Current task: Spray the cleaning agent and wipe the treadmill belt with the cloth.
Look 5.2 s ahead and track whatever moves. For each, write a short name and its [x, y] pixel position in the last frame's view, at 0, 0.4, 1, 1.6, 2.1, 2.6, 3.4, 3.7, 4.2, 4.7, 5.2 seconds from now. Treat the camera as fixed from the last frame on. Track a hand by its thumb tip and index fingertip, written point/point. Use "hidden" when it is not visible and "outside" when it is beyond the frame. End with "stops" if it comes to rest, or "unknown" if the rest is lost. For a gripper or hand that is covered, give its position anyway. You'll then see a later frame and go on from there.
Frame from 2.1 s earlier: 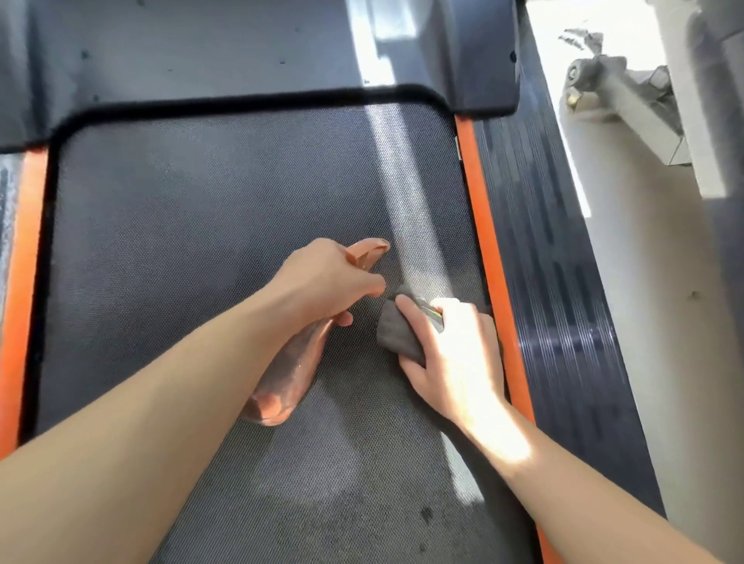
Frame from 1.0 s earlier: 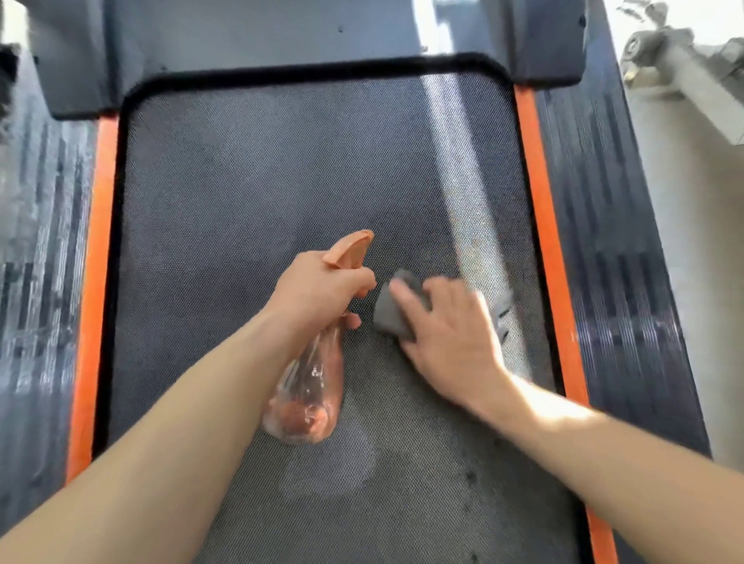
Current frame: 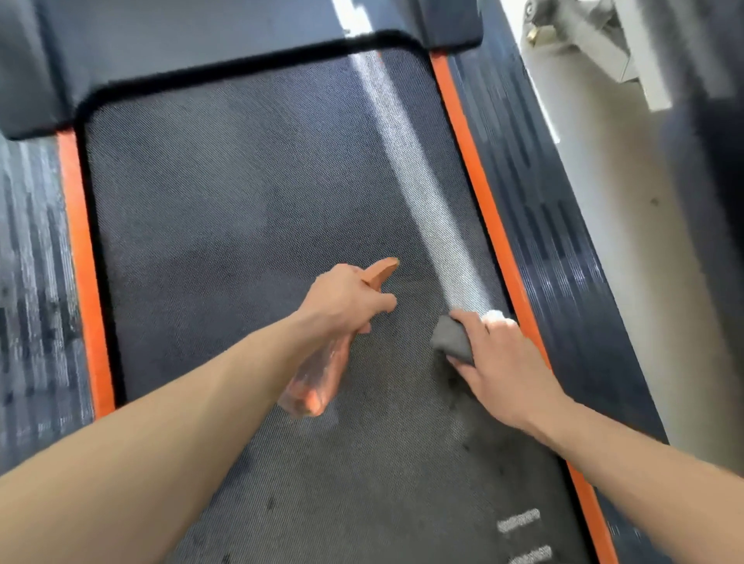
orange translucent spray bottle: [329, 351] [347, 322] [311, 332] [260, 365] [216, 452] [182, 498] [110, 527] [148, 480] [253, 395] [351, 322] [362, 333]
dark gray cloth: [465, 338] [450, 324] [392, 269] [376, 271] [393, 272] [364, 284] [273, 283] [303, 371] [380, 301] [433, 350] [430, 354]
left hand: [390, 301]/[381, 298] [407, 272]/[394, 268] [354, 269]/[349, 257] [302, 304]/[293, 306] [280, 379]/[268, 389] [244, 414]/[226, 425] [125, 441]/[140, 406] [177, 398]/[181, 381] [301, 326]/[295, 323] [410, 271]/[401, 270] [427, 299]/[419, 305]
right hand: [445, 354]/[452, 310] [437, 345]/[451, 300] [385, 279]/[377, 246] [364, 285]/[369, 246] [377, 283]/[395, 248] [348, 294]/[366, 259] [263, 300]/[270, 265] [308, 392]/[275, 365] [369, 318]/[362, 280] [417, 377]/[433, 332] [413, 377]/[431, 334]

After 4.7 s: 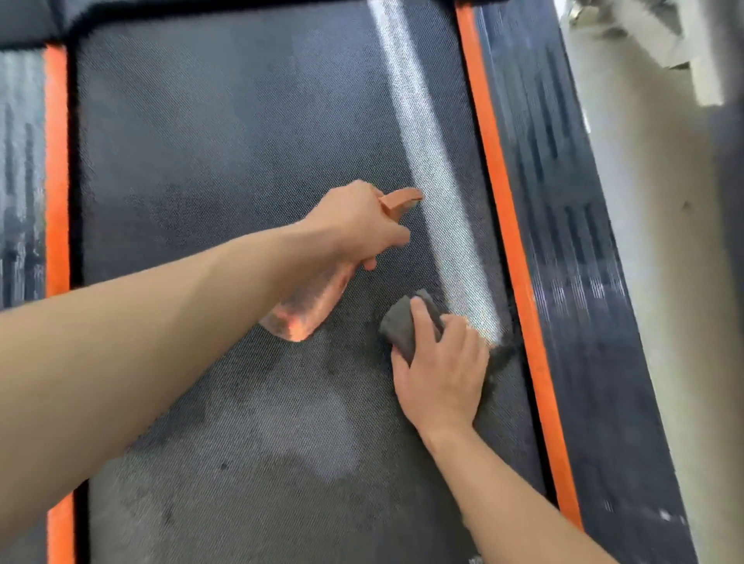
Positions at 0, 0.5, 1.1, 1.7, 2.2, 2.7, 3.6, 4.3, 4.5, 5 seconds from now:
orange translucent spray bottle: [329, 279] [339, 291] [334, 294] [311, 293] [336, 283] [394, 331] [354, 411] [304, 403] [314, 395] [257, 457]
dark gray cloth: [418, 326] [414, 329] [421, 315] [444, 261] [448, 292] [461, 366] [442, 429] [431, 295] [427, 318] [398, 357]
left hand: [401, 230]/[391, 229] [415, 263]/[405, 268] [411, 252]/[396, 251] [381, 237]/[376, 226] [398, 229]/[397, 233] [474, 289]/[463, 291] [436, 379]/[418, 389] [391, 365]/[380, 324] [390, 346]/[391, 319] [337, 389]/[351, 352]
right hand: [397, 352]/[421, 306] [393, 351]/[418, 307] [399, 332]/[426, 290] [437, 276]/[446, 245] [442, 313]/[455, 268] [451, 386]/[471, 341] [418, 452]/[451, 410] [420, 312]/[433, 271] [413, 342]/[430, 300] [381, 379]/[401, 334]

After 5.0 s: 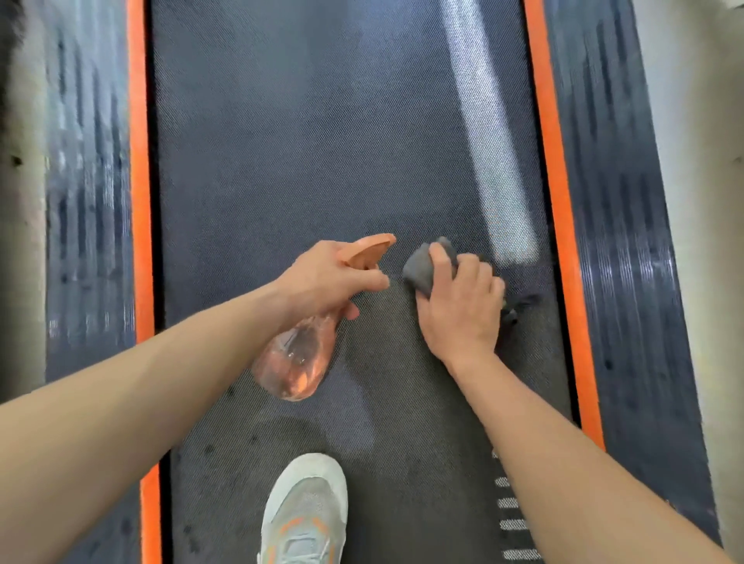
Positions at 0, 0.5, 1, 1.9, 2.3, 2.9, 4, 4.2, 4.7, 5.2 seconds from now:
orange translucent spray bottle: [316, 328] [292, 364] [269, 371] [237, 360] [258, 358] [344, 323] [402, 353] [399, 342] [399, 348] [179, 431]
dark gray cloth: [437, 270] [459, 345] [474, 330] [399, 217] [437, 233] [473, 298] [513, 289] [529, 316] [513, 338] [404, 276]
left hand: [387, 278]/[402, 246] [369, 322]/[349, 322] [342, 328]/[320, 328] [294, 297]/[286, 300] [319, 302]/[310, 302] [414, 279]/[408, 272] [485, 323]/[465, 311] [481, 316]/[467, 302] [490, 323]/[475, 299] [263, 362]/[266, 327]
right hand: [420, 290]/[442, 248] [437, 361]/[470, 325] [454, 334]/[494, 311] [384, 236]/[399, 198] [421, 247]/[438, 210] [454, 314]/[480, 277] [507, 307]/[526, 271] [519, 335]/[552, 304] [492, 356]/[529, 328] [387, 283]/[416, 254]

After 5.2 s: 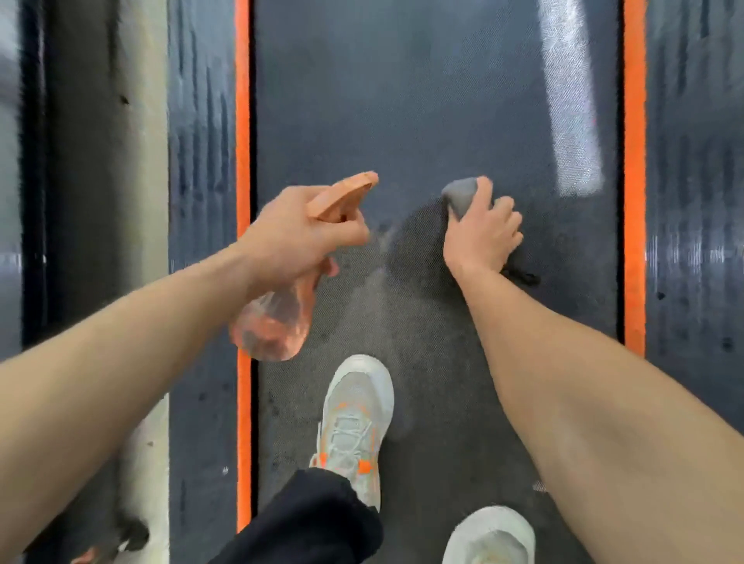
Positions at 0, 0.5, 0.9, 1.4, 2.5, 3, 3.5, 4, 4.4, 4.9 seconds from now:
orange translucent spray bottle: [294, 285] [298, 350] [311, 356] [304, 352] [270, 394] [237, 391] [240, 378] [244, 360] [255, 367] [234, 407]
dark gray cloth: [468, 203] [472, 204] [451, 204] [428, 219] [365, 273] [305, 279] [284, 240] [341, 214] [340, 214] [312, 204]
left hand: [363, 235]/[359, 219] [343, 303]/[339, 305] [352, 305]/[345, 307] [344, 301]/[339, 306] [300, 326]/[287, 340] [252, 329]/[257, 321] [251, 319]/[255, 313] [262, 304]/[267, 295] [276, 301]/[273, 293] [265, 340]/[258, 344]
right hand: [452, 210]/[483, 184] [456, 204]/[485, 185] [441, 215]/[453, 182] [420, 235]/[427, 198] [360, 290]/[354, 254] [309, 294]/[294, 265] [288, 253]/[282, 227] [331, 223]/[343, 194] [332, 224]/[343, 194] [298, 212]/[309, 181]

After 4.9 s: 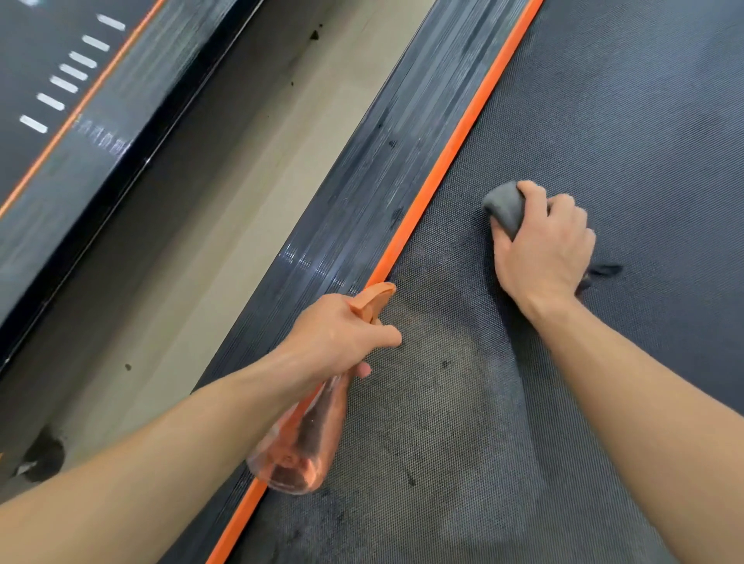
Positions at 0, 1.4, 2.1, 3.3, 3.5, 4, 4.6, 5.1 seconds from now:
orange translucent spray bottle: [322, 395] [326, 348] [332, 336] [322, 322] [322, 334] [310, 356] [311, 358] [307, 371]
dark gray cloth: [517, 213] [413, 324] [500, 211] [395, 341] [391, 381] [467, 214] [419, 263] [423, 326]
left hand: [400, 334]/[387, 334] [390, 277]/[391, 248] [391, 264]/[388, 235] [381, 254]/[379, 227] [383, 270]/[380, 254] [374, 292]/[376, 257] [374, 291]/[377, 259] [373, 314]/[372, 297]
right hand: [497, 213]/[530, 187] [412, 347]/[401, 298] [480, 232]/[528, 185] [385, 370]/[390, 320] [382, 400]/[369, 355] [450, 225]/[477, 187] [412, 277]/[436, 239] [442, 300]/[437, 262]

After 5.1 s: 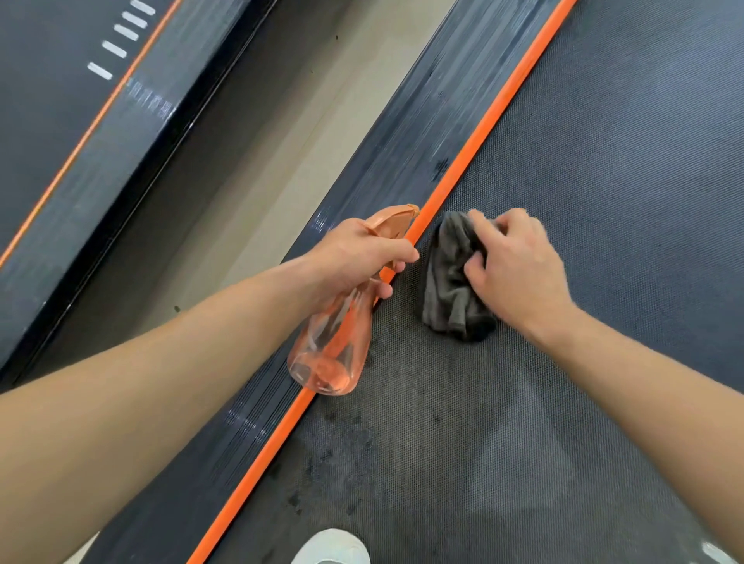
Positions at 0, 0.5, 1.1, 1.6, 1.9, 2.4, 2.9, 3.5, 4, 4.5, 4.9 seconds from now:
orange translucent spray bottle: [349, 307] [316, 373] [301, 426] [276, 416] [282, 387] [356, 368] [394, 369] [352, 381] [405, 412] [416, 402] [421, 358]
dark gray cloth: [459, 277] [391, 378] [512, 275] [463, 232] [371, 407] [404, 414] [697, 358] [696, 358] [692, 359] [693, 359] [473, 419]
left hand: [414, 256]/[413, 243] [387, 319]/[381, 310] [380, 367]/[369, 372] [349, 347]/[332, 352] [349, 322]/[338, 321] [436, 327]/[417, 322] [504, 370]/[473, 340] [432, 371]/[416, 363] [496, 424]/[476, 409] [503, 407]/[489, 394] [528, 343]/[508, 310]
right hand: [481, 252]/[478, 215] [410, 397]/[391, 366] [505, 290]/[529, 257] [447, 248]/[469, 215] [386, 429]/[364, 400] [421, 438]/[400, 404] [678, 374]/[724, 346] [674, 372]/[722, 346] [674, 374]/[721, 348] [669, 371]/[720, 349] [471, 448]/[468, 409]

